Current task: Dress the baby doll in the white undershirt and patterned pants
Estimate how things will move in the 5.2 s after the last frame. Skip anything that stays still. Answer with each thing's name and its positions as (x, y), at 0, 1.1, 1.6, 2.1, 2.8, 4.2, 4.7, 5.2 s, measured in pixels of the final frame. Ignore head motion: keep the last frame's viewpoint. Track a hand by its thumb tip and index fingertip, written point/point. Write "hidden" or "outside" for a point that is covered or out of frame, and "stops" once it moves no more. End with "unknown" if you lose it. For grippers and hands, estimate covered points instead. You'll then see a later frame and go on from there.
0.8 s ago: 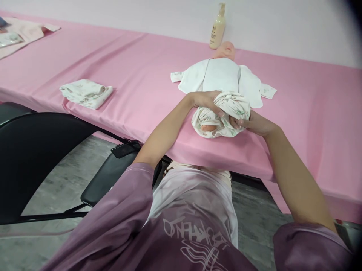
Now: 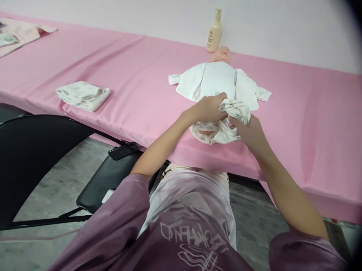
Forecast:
patterned baby pants: (225, 121) (227, 129) (226, 120) (225, 120) (221, 120) (214, 106) (214, 100) (217, 104)
left hand: (224, 115)/(225, 109) (223, 127)/(224, 112) (221, 112)/(226, 108) (227, 119)/(222, 106) (208, 118)/(199, 118) unknown

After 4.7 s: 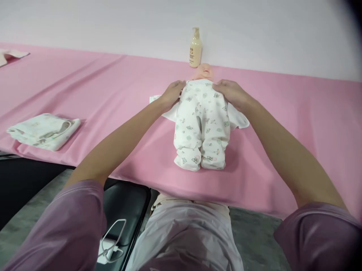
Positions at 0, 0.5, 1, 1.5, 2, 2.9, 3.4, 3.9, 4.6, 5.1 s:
patterned baby pants: (202, 120) (205, 124) (206, 122) (204, 124) (205, 119) (204, 126) (204, 122) (205, 121) (204, 135) (207, 129)
left hand: (191, 78)/(185, 91) (191, 88)/(193, 100) (197, 79)/(189, 85) (191, 83)/(188, 89) (178, 152)/(179, 150) (200, 86)/(193, 86) (194, 88)/(190, 87) (179, 164)/(178, 157) (182, 172)/(177, 164) (205, 163)/(204, 162)
right hand: (208, 87)/(218, 93) (219, 85)/(213, 96) (212, 79)/(218, 84) (215, 83)/(219, 87) (201, 167)/(199, 164) (208, 87)/(216, 88) (214, 89)/(218, 86) (198, 167)/(204, 162) (215, 168)/(220, 162) (222, 168)/(227, 167)

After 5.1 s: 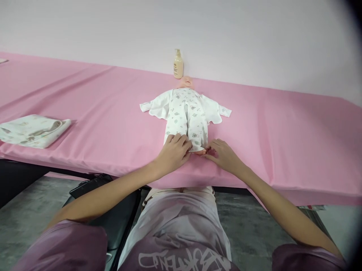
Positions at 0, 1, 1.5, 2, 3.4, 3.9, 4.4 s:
left hand: (189, 151)/(188, 151) (179, 124)/(174, 124) unknown
right hand: (202, 153)/(207, 153) (206, 126)/(203, 127) (207, 125)/(206, 126) (211, 119)/(213, 118) (175, 94)/(180, 91) (182, 88)/(186, 88) (182, 97)/(192, 103)

